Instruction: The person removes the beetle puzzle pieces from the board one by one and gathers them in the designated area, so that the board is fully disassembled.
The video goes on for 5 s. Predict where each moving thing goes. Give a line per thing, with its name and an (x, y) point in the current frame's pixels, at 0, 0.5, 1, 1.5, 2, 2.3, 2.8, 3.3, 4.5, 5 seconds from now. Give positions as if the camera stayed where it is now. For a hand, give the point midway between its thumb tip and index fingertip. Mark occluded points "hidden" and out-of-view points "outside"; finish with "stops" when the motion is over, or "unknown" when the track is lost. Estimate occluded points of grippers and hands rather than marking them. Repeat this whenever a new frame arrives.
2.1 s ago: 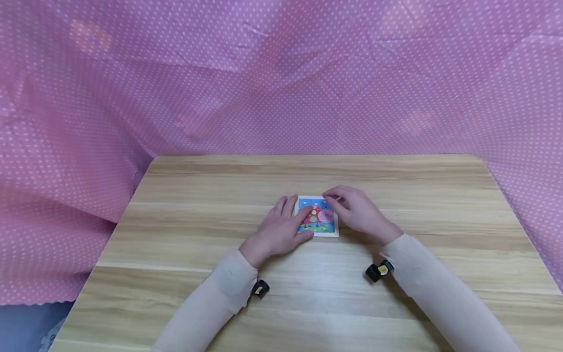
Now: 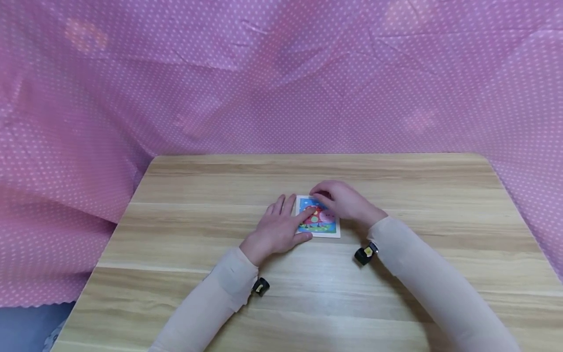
blue puzzle piece with yellow spot: (305, 202) (305, 202) (305, 202) (305, 202) (305, 202) (305, 202) (305, 202) (307, 201) (314, 195) (321, 192)
right hand: (308, 197) (301, 198) (299, 199) (299, 201) (299, 200) (299, 198) (300, 198) (299, 199) (311, 191) (317, 189)

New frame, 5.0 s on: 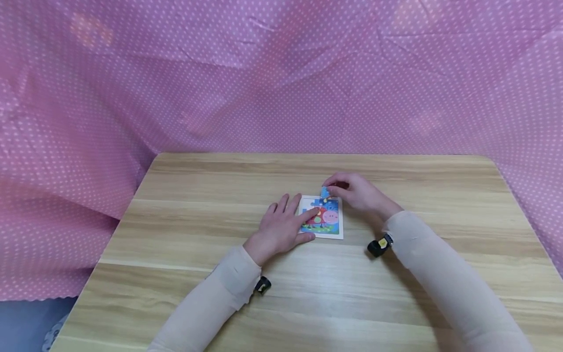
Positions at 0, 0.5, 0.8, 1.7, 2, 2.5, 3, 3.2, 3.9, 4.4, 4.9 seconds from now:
blue puzzle piece with yellow spot: (325, 193) (337, 188) (344, 187) (350, 185) stops
right hand: (321, 189) (335, 184) (341, 182) (346, 180) (344, 182) (344, 184) (344, 184) (344, 184) (334, 186) (324, 193) (315, 198)

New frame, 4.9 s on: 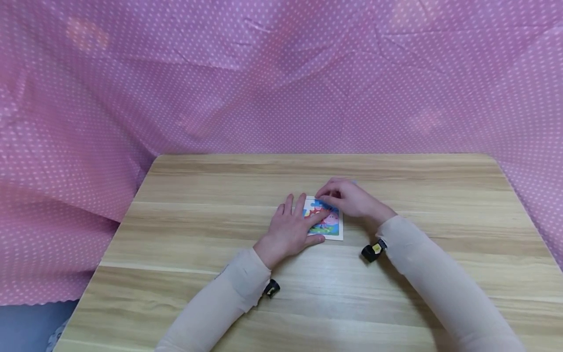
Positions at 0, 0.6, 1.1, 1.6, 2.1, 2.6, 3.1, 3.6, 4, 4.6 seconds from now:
blue puzzle piece with red edge: (319, 204) (319, 204) (318, 204) (318, 204) (319, 202) (320, 201) (321, 198) (328, 196) (335, 194) (350, 190)
right hand: (315, 198) (311, 203) (310, 202) (310, 200) (312, 200) (313, 198) (315, 192) (323, 191) (331, 190) (344, 187)

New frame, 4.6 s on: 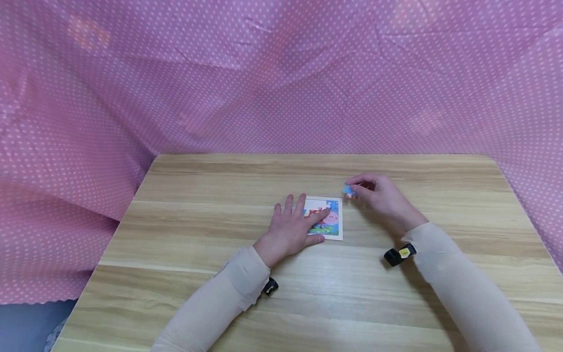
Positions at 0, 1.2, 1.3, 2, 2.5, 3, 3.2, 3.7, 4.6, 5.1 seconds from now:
blue puzzle piece with red edge: (350, 191) (364, 185) stops
right hand: (344, 188) (359, 180) (359, 180) (357, 182) (357, 183) (358, 181) (359, 180) (335, 195) (324, 206) (325, 208)

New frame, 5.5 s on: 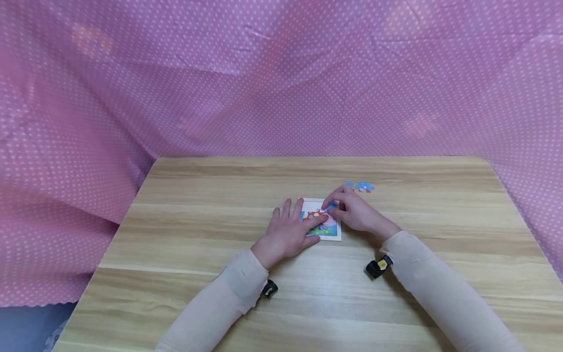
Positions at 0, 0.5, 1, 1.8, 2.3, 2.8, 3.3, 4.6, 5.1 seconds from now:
blue puzzle piece with pink tab: (332, 205) (331, 204) (330, 203) (345, 198) (357, 193) (374, 187) (381, 186) stops
right hand: (322, 210) (322, 204) (322, 204) (336, 197) (348, 192) (365, 185) (374, 185) stops

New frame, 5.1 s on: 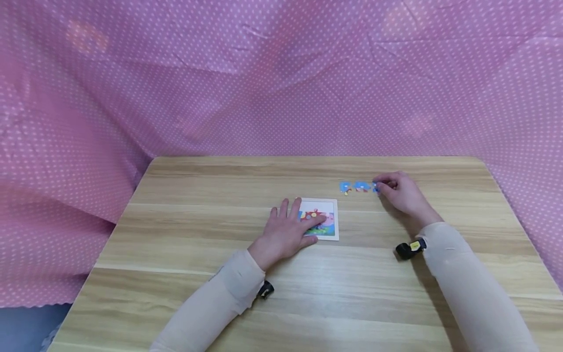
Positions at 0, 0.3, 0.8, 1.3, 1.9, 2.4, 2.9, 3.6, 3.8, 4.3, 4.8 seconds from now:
left hand: (318, 228) (315, 230) (306, 233) unknown
right hand: (372, 183) (370, 182) (347, 192) (326, 200) (312, 205) (308, 209) (306, 213) stops

